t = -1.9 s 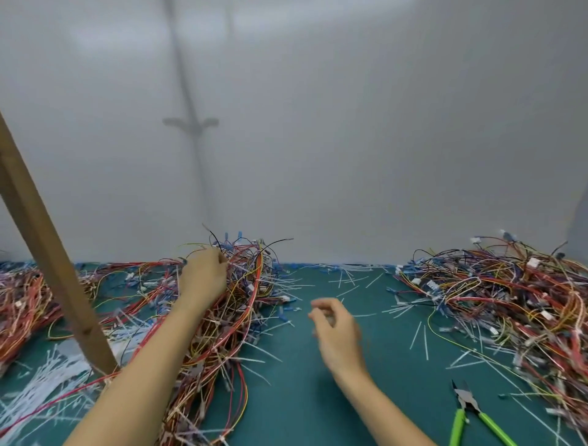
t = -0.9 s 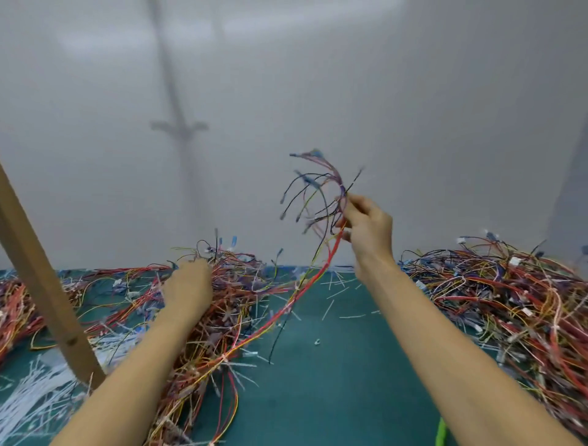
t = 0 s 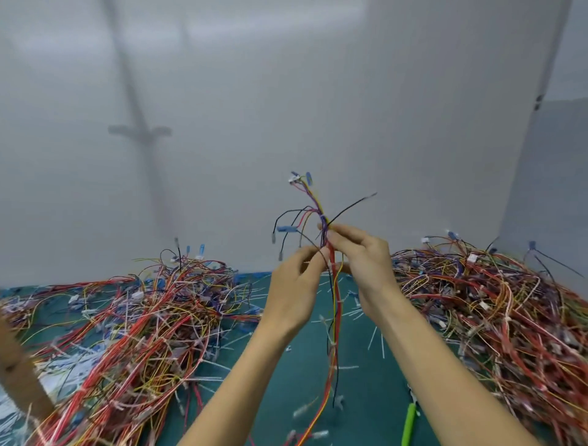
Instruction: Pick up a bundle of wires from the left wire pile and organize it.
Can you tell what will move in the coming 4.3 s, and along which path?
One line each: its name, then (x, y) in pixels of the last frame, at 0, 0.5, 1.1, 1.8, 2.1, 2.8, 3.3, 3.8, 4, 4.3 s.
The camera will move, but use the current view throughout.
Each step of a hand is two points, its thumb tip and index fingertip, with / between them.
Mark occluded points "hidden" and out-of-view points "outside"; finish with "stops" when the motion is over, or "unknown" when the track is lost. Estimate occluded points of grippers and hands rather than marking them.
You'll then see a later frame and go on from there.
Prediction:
multicolored wire bundle: (334, 290) (322, 293) (321, 312) (305, 313) (300, 298) (312, 280) (276, 295) (332, 283) (343, 290) (338, 271)
left hand: (328, 247)/(338, 254) (327, 270)/(325, 264) (312, 271)/(315, 255) (314, 297)/(315, 299) (289, 263)/(291, 258) (255, 250)/(274, 268) (285, 264)/(294, 251) (330, 294)/(349, 289) (335, 312)/(350, 296) (302, 249)/(312, 251)
right hand: (328, 233)/(321, 226) (338, 263)/(330, 247) (314, 282)/(309, 287) (335, 262)/(327, 257) (298, 317)/(293, 296) (310, 298)/(307, 285) (333, 335)/(304, 305) (361, 246)/(348, 255) (347, 259)/(344, 262) (334, 269)/(332, 256)

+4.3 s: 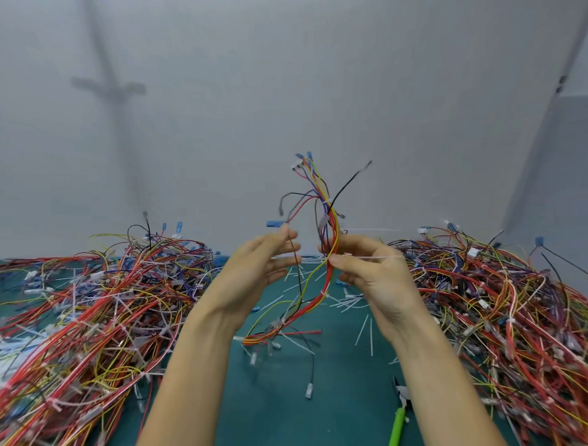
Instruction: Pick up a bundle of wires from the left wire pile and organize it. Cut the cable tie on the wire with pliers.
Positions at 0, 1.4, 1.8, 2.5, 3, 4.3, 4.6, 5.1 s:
multicolored wire bundle: (329, 259) (312, 255) (314, 260) (314, 268) (289, 271) (289, 263) (292, 265) (300, 267)
green-handled cutting pliers: (401, 414) (401, 414) (401, 414) (401, 414) (401, 414) (346, 341) (342, 331) (345, 318)
left hand: (289, 230)/(301, 235) (308, 228)/(306, 218) (319, 232)/(317, 238) (329, 245)/(330, 248) (305, 264)/(298, 238) (299, 245)/(296, 223) (302, 249)/(301, 228) (306, 227)/(312, 229)
right hand: (325, 256)/(323, 241) (319, 237)/(311, 231) (314, 243)/(310, 243) (345, 220)/(332, 243) (376, 345)/(415, 354) (349, 285)/(332, 308) (344, 294)/(330, 295) (359, 251)/(326, 262)

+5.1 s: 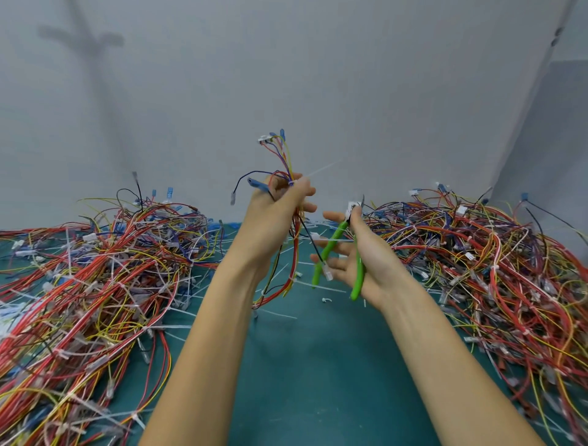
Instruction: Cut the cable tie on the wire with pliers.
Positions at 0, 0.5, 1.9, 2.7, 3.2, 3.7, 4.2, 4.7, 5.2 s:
multicolored wire bundle: (296, 219) (303, 213) (310, 203) (313, 206) (311, 206) (310, 209) (297, 206) (302, 211) (306, 221)
green-handled cutting pliers: (345, 246) (367, 190) (327, 199) (331, 203) (330, 204) (332, 206) (370, 199) (364, 197) (381, 186)
left hand: (302, 179)/(308, 181) (300, 186)/(313, 182) (305, 178)/(312, 166) (309, 178)/(316, 169) (308, 179)/(317, 172) (306, 182)/(314, 174) (300, 172)/(307, 170) (315, 181)/(312, 178) (325, 209)/(326, 197)
right hand: (354, 204)/(321, 217) (362, 178)/(356, 206) (330, 191)/(335, 233) (331, 196)/(336, 236) (329, 197)/(339, 239) (330, 196)/(341, 242) (340, 196)/(341, 209) (329, 201)/(329, 201) (347, 180)/(345, 185)

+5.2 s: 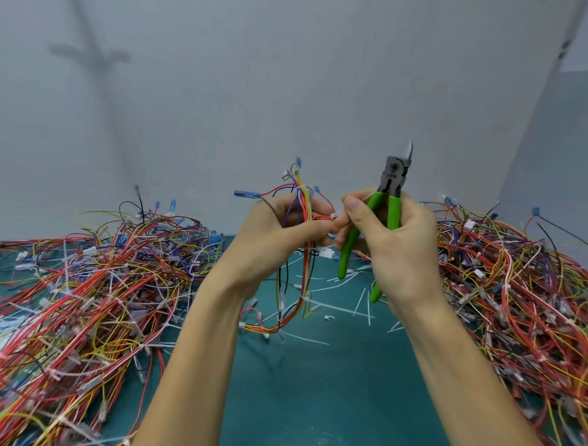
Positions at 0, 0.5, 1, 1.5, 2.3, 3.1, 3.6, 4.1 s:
multicolored wire bundle: (308, 239) (303, 238) (287, 220) (309, 219) (318, 215) (319, 218) (311, 236) (310, 239)
green-handled cutting pliers: (383, 210) (376, 209) (359, 237) (346, 245) (342, 230) (344, 238) (384, 220) (356, 237)
left hand: (327, 227)/(328, 214) (315, 205)/(319, 207) (288, 186)/(281, 181) (319, 195)/(310, 183) (326, 190)/(317, 177) (327, 191)/(316, 181) (292, 188)/(321, 184) (300, 180)/(317, 183)
right hand: (349, 198)/(348, 203) (343, 204)/(341, 207) (331, 204)/(335, 246) (335, 204)/(328, 253) (342, 197)/(345, 252) (344, 198)/(337, 251) (350, 199)/(356, 223) (322, 237)/(325, 239)

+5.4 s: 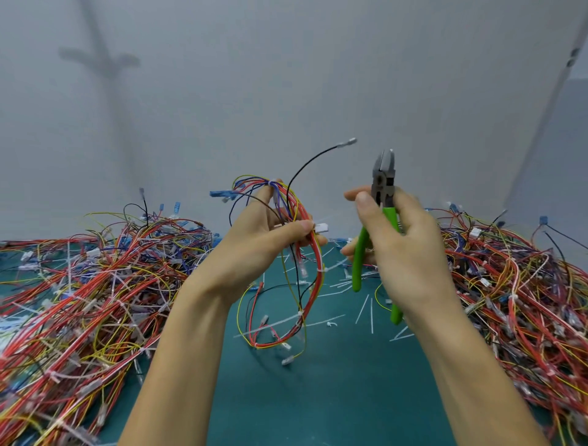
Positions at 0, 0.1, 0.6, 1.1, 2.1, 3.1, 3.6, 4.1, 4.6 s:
multicolored wire bundle: (308, 241) (302, 241) (302, 236) (303, 236) (306, 238) (304, 243) (287, 242) (293, 243) (306, 253)
green-handled cutting pliers: (381, 223) (387, 219) (350, 264) (354, 269) (346, 267) (343, 271) (369, 244) (346, 247) (372, 233)
left hand: (309, 223)/(302, 206) (305, 219)/(297, 203) (308, 211)/(301, 188) (309, 212)/(292, 160) (312, 215)/(293, 177) (276, 182)/(289, 200) (281, 223)/(268, 181) (285, 209)/(290, 188) (308, 222)/(315, 218)
right hand: (357, 193)/(346, 197) (371, 178)/(352, 193) (331, 222)/(323, 277) (333, 227)/(331, 284) (329, 224)/(329, 282) (325, 230)/(322, 284) (334, 215)/(334, 247) (303, 241)/(311, 246) (328, 229)/(342, 229)

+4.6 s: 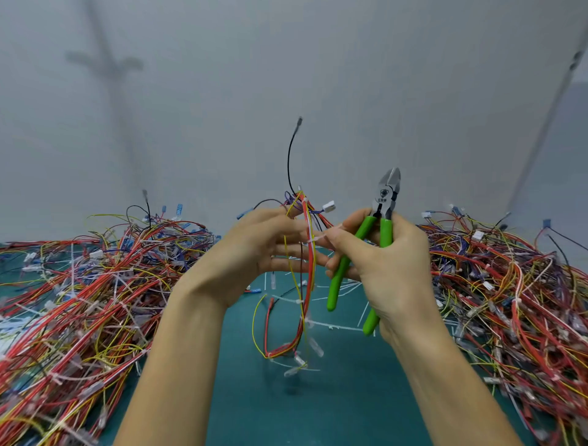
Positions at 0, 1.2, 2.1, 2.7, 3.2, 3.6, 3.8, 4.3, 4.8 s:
multicolored wire bundle: (308, 256) (295, 240) (295, 239) (299, 243) (300, 246) (300, 246) (302, 241) (314, 238) (330, 247)
green-handled cutting pliers: (374, 236) (336, 267) (335, 265) (338, 268) (339, 271) (350, 254) (361, 247) (351, 248) (372, 234)
left hand: (310, 225)/(317, 220) (300, 211)/(293, 180) (298, 209)/(292, 182) (305, 211)/(296, 182) (307, 215)/(299, 189) (304, 210)/(300, 190) (295, 210)/(293, 178) (324, 210)/(321, 173) (334, 267)/(324, 181)
right hand: (330, 232)/(344, 232) (323, 226)/(311, 278) (325, 224)/(307, 272) (326, 222)/(316, 276) (327, 224)/(322, 282) (341, 206)/(324, 259) (313, 236)/(328, 253) (310, 240)/(323, 245) (332, 226)/(341, 229)

